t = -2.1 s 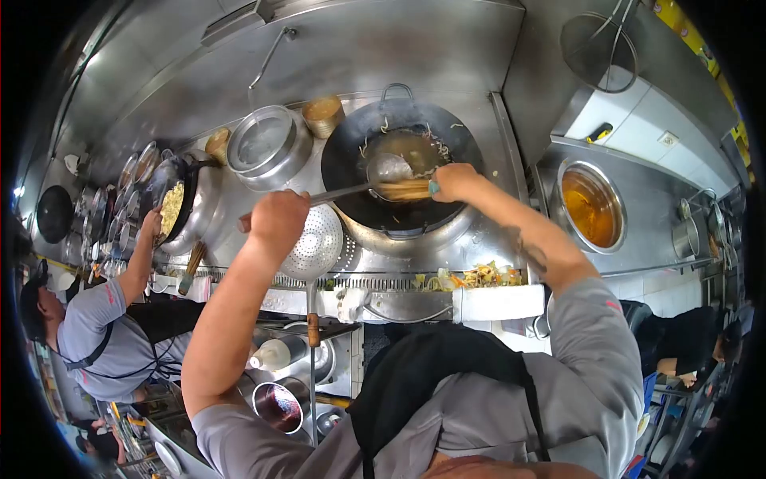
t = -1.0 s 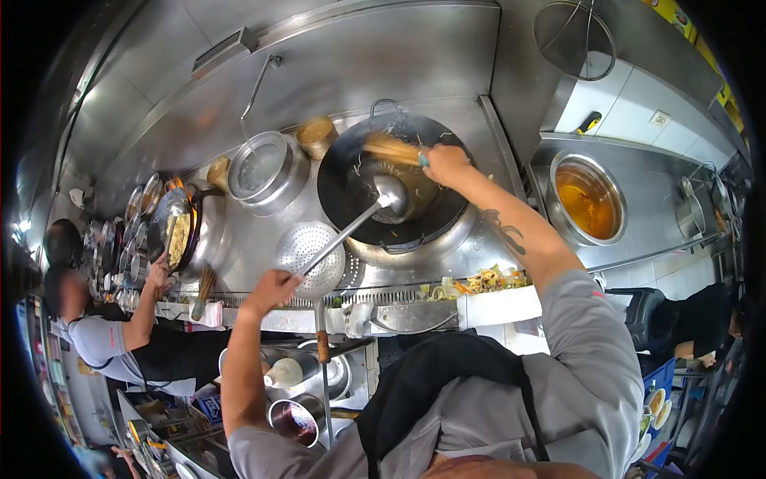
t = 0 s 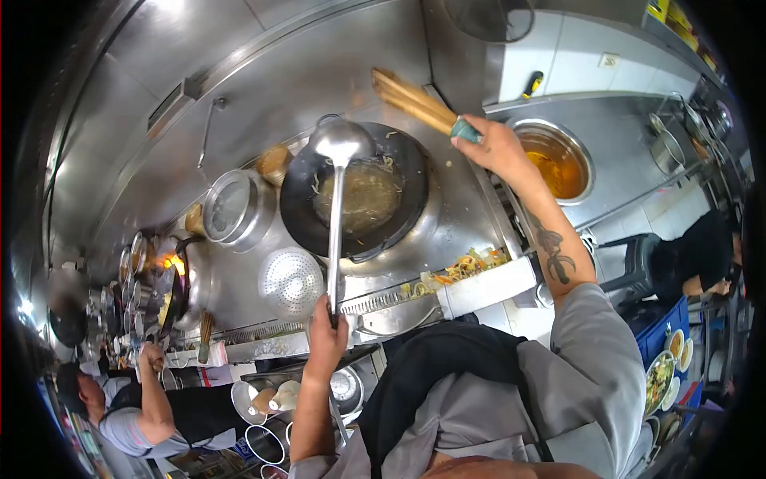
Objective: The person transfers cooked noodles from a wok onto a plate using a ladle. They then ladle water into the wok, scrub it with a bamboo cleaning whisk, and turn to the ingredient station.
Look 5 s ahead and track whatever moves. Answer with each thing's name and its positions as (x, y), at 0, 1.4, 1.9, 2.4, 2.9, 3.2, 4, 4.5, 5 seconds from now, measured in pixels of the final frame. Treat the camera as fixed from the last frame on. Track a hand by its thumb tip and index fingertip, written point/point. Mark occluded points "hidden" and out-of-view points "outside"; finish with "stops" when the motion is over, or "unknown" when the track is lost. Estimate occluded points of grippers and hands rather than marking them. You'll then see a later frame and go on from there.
long steel ladle: (336, 216) (446, 252) stops
bamboo cleaning whisk: (426, 108) (367, 222) (311, 209) (319, 194) (361, 197) (389, 182) (351, 240) (392, 158) (322, 206)
left hand: (341, 315)/(330, 296) (379, 253)/(375, 258) (377, 254)/(374, 259) (381, 254)/(377, 258) (381, 252)/(377, 256) (381, 251)/(377, 256) (373, 259)/(371, 258) stops
right hand: (458, 143)/(465, 122) (389, 208)/(385, 201) (332, 213)/(337, 208) (333, 198)/(339, 190) (374, 195)/(379, 189) (410, 183)/(414, 178) (373, 244)/(377, 238) (422, 176)/(424, 166) (340, 212)/(345, 204)

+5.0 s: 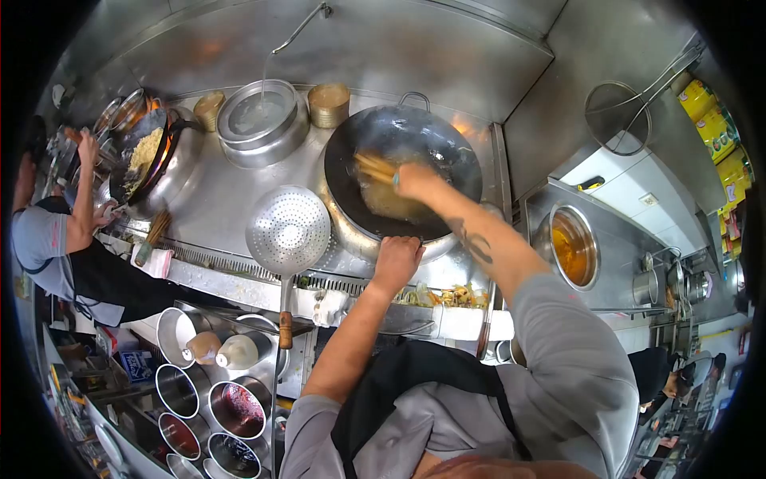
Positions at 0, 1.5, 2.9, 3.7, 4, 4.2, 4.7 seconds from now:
bamboo cleaning whisk: (383, 171) (431, 188) (416, 211) (449, 171) (438, 177) (392, 153) (437, 174)
right hand: (400, 188)/(406, 184) (448, 200)/(454, 194) (436, 225)/(437, 216) (461, 182)/(464, 179) (454, 190)/(457, 182) (406, 174)/(411, 169) (452, 187)/(457, 180)

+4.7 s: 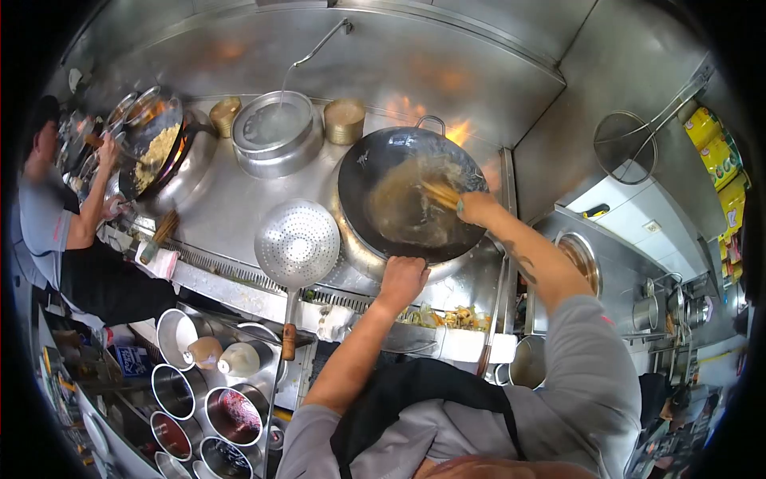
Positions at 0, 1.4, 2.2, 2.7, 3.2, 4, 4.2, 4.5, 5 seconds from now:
bamboo cleaning whisk: (448, 198) (364, 178) (474, 213) (488, 199) (504, 165) (490, 191) (475, 214) (402, 190) (455, 211)
right hand: (461, 211)/(466, 204) (355, 187)/(351, 192) (495, 220)/(497, 214) (508, 214)/(511, 207) (518, 191)/(520, 176) (500, 219)/(505, 208) (494, 228)/(494, 214) (417, 212)/(421, 202) (475, 225)/(478, 218)

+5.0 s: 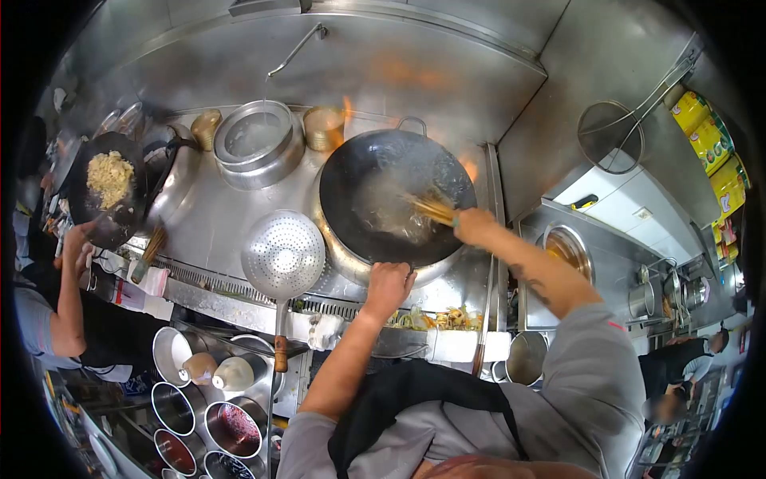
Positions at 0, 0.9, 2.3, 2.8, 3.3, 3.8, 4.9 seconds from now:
bamboo cleaning whisk: (439, 212) (437, 224) (407, 213) (426, 202) (367, 190) (461, 195) (434, 219)
right hand: (460, 226)/(463, 218) (456, 235)/(453, 225) (429, 231)/(430, 225) (443, 217)/(447, 208) (384, 212)/(389, 207) (469, 222)/(469, 212) (454, 231)/(456, 221)

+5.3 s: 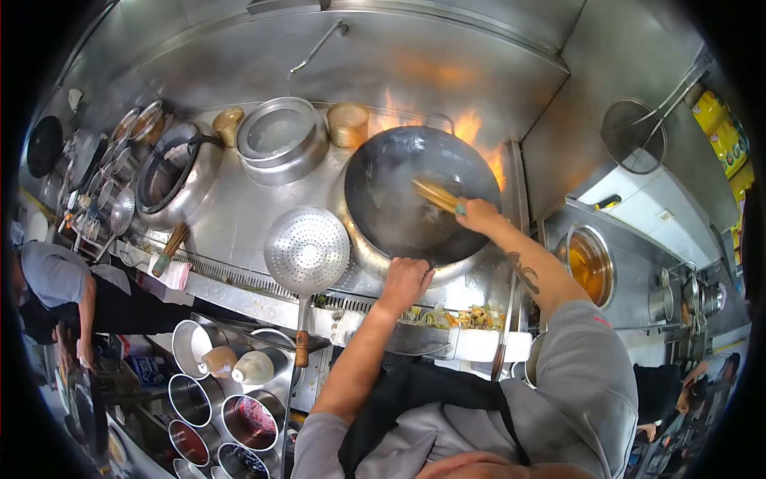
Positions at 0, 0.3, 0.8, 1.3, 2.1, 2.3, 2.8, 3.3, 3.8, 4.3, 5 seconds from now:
bamboo cleaning whisk: (442, 199) (392, 205) (444, 169) (431, 238) (448, 166) (386, 194) (459, 225) (429, 168) (443, 193) (472, 198) (472, 212)
right hand: (458, 214)/(461, 203) (413, 227)/(415, 218) (462, 189)/(468, 182) (455, 252)/(452, 242) (460, 185)/(462, 175) (407, 215)/(409, 210) (483, 233)/(485, 227) (445, 187)/(447, 183) (456, 216)/(462, 210) (487, 211)/(489, 201) (492, 227)/(494, 221)

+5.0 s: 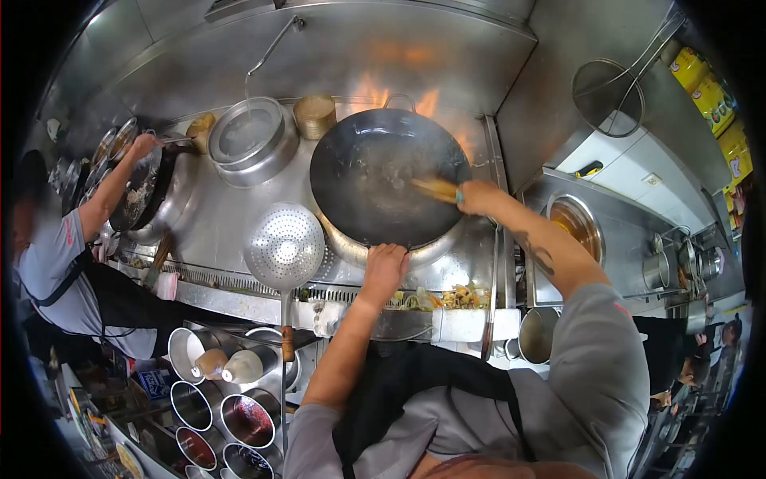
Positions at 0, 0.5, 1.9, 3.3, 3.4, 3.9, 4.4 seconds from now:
black wok: (390, 178) (392, 179) (400, 182) (406, 189) (407, 191) (417, 220) (469, 216)
bamboo cleaning whisk: (442, 190) (368, 200) (481, 177) (520, 271) (530, 266) (523, 244) (421, 239)
white cloth: (327, 317) (327, 317) (327, 317) (372, 253) (368, 258) (345, 283) (379, 266)
left hand: (408, 256)/(405, 254) (409, 256)/(406, 256) (340, 311)/(318, 283) (383, 245)/(383, 245) (378, 250)/(379, 250) (357, 277)/(354, 274) (389, 253)/(378, 252)
right hand: (464, 204)/(466, 197) (388, 217)/(392, 212) (501, 213)/(505, 195) (529, 282)/(513, 288) (540, 279)/(525, 282) (534, 269)/(520, 271) (432, 272)/(424, 266)

